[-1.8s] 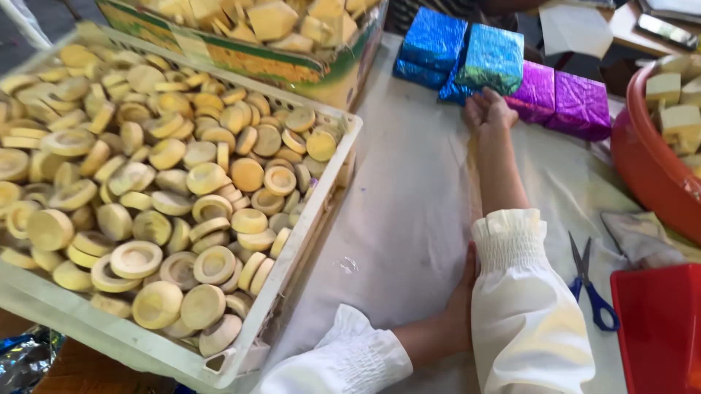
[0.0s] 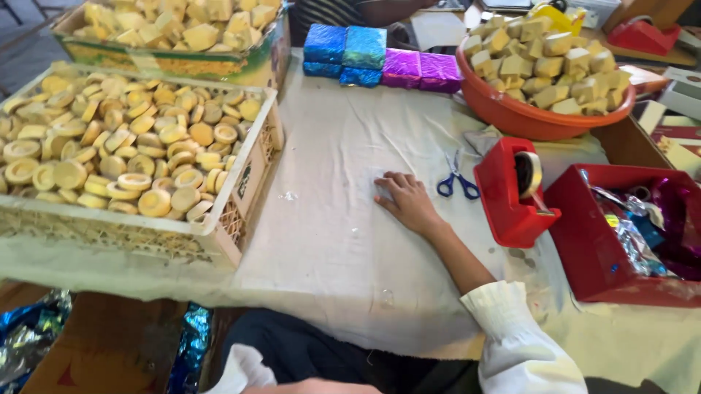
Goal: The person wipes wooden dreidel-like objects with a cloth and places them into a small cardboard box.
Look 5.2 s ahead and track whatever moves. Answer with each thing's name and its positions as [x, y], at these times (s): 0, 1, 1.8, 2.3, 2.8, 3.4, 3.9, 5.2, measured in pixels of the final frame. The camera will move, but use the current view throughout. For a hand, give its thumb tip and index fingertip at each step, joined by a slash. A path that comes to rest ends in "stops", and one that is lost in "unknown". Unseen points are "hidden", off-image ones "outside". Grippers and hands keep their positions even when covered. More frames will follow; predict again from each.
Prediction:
white wiping cloth: [482, 140] hidden [402, 151] [410, 169] [415, 168] [344, 118] [329, 114] [415, 145]
wooden dreidel: hidden hidden hidden hidden hidden [402, 64] [351, 163] [351, 163]
wooden dreidel: hidden hidden hidden hidden hidden [403, 34] [345, 130] [345, 130]
right hand: [376, 199]/[377, 181] [447, 116]/[441, 106] [412, 146]/[410, 140] [534, 71]/[562, 55] [536, 85]/[572, 55] [409, 103]/[437, 69] [395, 141]/[394, 123] [435, 135]/[423, 139]

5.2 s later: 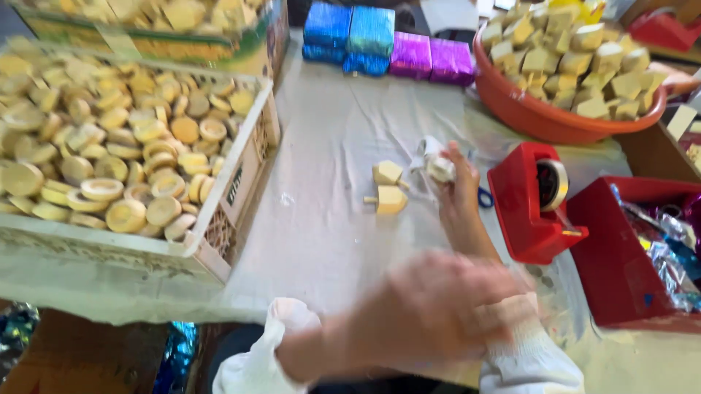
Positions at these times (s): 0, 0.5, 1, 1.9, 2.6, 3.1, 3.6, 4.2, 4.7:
white wiping cloth: [435, 162] [429, 163] [422, 168] [394, 172] [405, 175] [409, 169] [413, 170] [411, 170] [417, 162]
wooden dreidel: [390, 199] [390, 199] [390, 199] [390, 197] [383, 176] stops
right hand: [455, 152]/[442, 154] [420, 168]/[429, 141] [416, 174]/[422, 146] [409, 184]/[393, 172] [414, 181]/[400, 165] [413, 184]/[403, 168] [423, 181]/[412, 170] [417, 183]/[406, 167] [421, 177]/[410, 162]

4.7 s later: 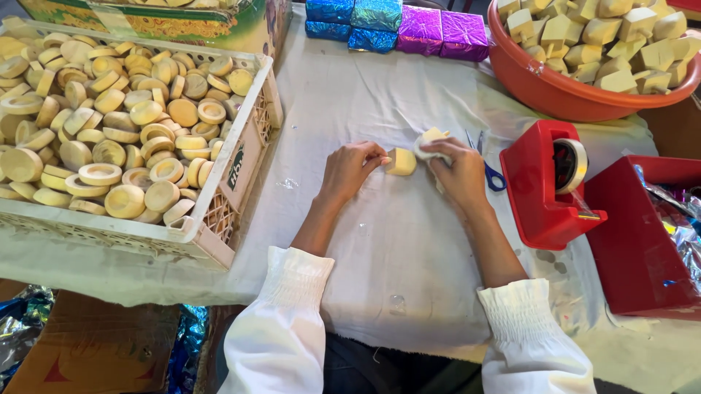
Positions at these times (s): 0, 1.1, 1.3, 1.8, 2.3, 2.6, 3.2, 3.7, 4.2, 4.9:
white wiping cloth: [430, 146] [417, 145] [396, 157] [418, 147] [420, 144] [426, 162] [426, 144] [424, 149] [421, 161] [422, 144]
right hand: [435, 161]/[423, 145] [425, 163]/[412, 145] [412, 173]/[394, 156] [424, 161]/[414, 144] [427, 160]/[416, 139] [431, 168]/[421, 151] [432, 160]/[420, 141] [432, 160]/[419, 145] [427, 166]/[413, 148] [429, 162]/[415, 143]

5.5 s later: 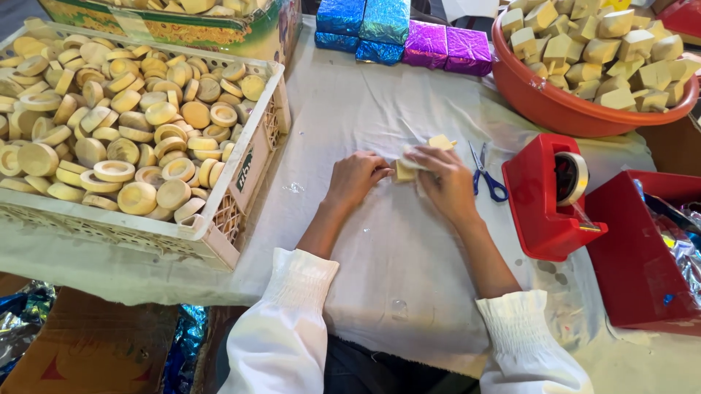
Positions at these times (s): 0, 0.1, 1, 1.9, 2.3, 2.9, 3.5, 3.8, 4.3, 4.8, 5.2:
white wiping cloth: [413, 162] [405, 161] [434, 149] [420, 163] [412, 176] [431, 163] [436, 163] [440, 159] [444, 159] [440, 164] [436, 160]
wooden dreidel: [404, 171] [400, 173] [406, 165] [403, 170] [401, 178] [413, 162] [411, 154] stops
left hand: [390, 171]/[383, 171] [391, 170]/[383, 172] [390, 167]/[386, 165] [391, 176]/[382, 175] [391, 177]/[384, 173] [397, 163]/[394, 159] [396, 165]/[388, 163] [396, 163]/[389, 162] [397, 161]/[389, 158] [403, 166]/[393, 163] [412, 181]/[396, 176]
right hand: [424, 170]/[410, 151] [418, 175]/[403, 157] [438, 163]/[428, 144] [427, 170]/[415, 152] [416, 177]/[402, 162] [436, 149]/[424, 141] [431, 150]/[429, 139] [440, 145]/[432, 135] [446, 142]/[440, 134] [450, 141]/[437, 134] [431, 146]/[426, 134]

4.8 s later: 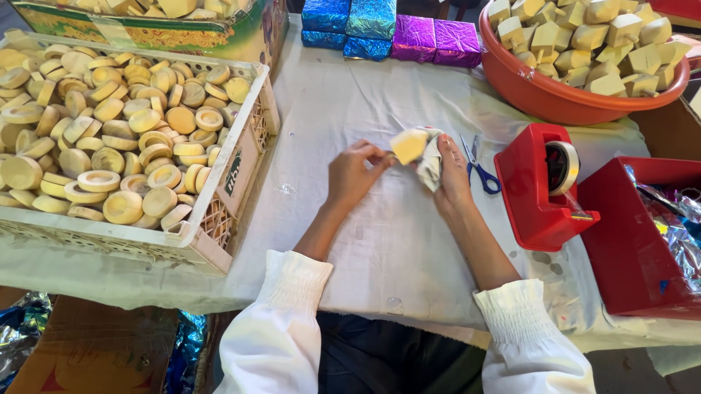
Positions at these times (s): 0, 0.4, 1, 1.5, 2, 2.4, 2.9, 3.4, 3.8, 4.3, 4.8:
white wiping cloth: [430, 160] [426, 156] [422, 159] [421, 164] [437, 150] [436, 153] [435, 146] [418, 164] [421, 141] [415, 158] [429, 158]
wooden dreidel: [407, 147] [404, 147] [392, 147] [393, 149] [371, 145] [378, 166] hidden hidden hidden hidden hidden
wooden dreidel: [431, 137] [431, 137] [431, 137] [431, 137] [422, 145] [411, 152] [412, 140] [396, 143] [399, 165] stops
left hand: [394, 162]/[384, 160] [403, 177]/[388, 173] [397, 166]/[384, 129] [397, 157]/[382, 134] [371, 137]/[360, 126] [378, 151]/[371, 147] [392, 162]/[382, 145] [401, 161]/[384, 153] [395, 177]/[387, 154] [387, 171]/[381, 165] [387, 167]/[379, 165]
right hand: [440, 136]/[427, 130] [420, 142]/[416, 130] [423, 141]/[414, 131] [413, 149]/[411, 140] [427, 156]/[434, 132] [427, 152]/[429, 134] [411, 148]/[418, 128] [409, 148]/[405, 133] [422, 159]/[423, 136] [417, 166]/[408, 149] [430, 163]/[419, 145]

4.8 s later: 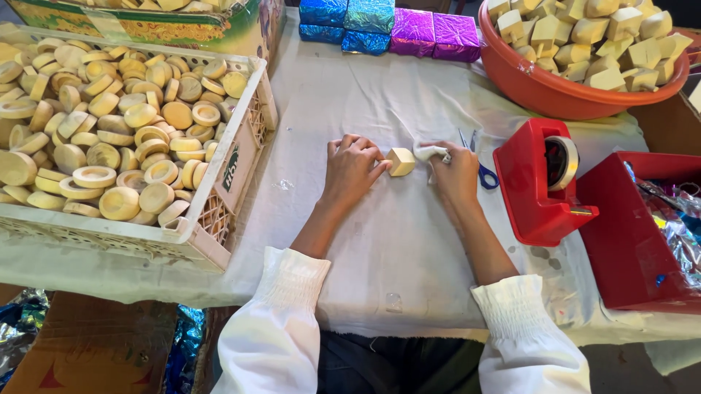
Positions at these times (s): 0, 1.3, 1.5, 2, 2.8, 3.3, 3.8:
white wiping cloth: [430, 154] [409, 156] [423, 156] [420, 157] [411, 157] [415, 140] [413, 150]
right hand: [432, 160]/[421, 142] [415, 165]/[402, 147] [428, 164]/[416, 147] [426, 166]/[418, 149] [420, 159]/[410, 140] [427, 159]/[412, 129] [426, 163]/[410, 140]

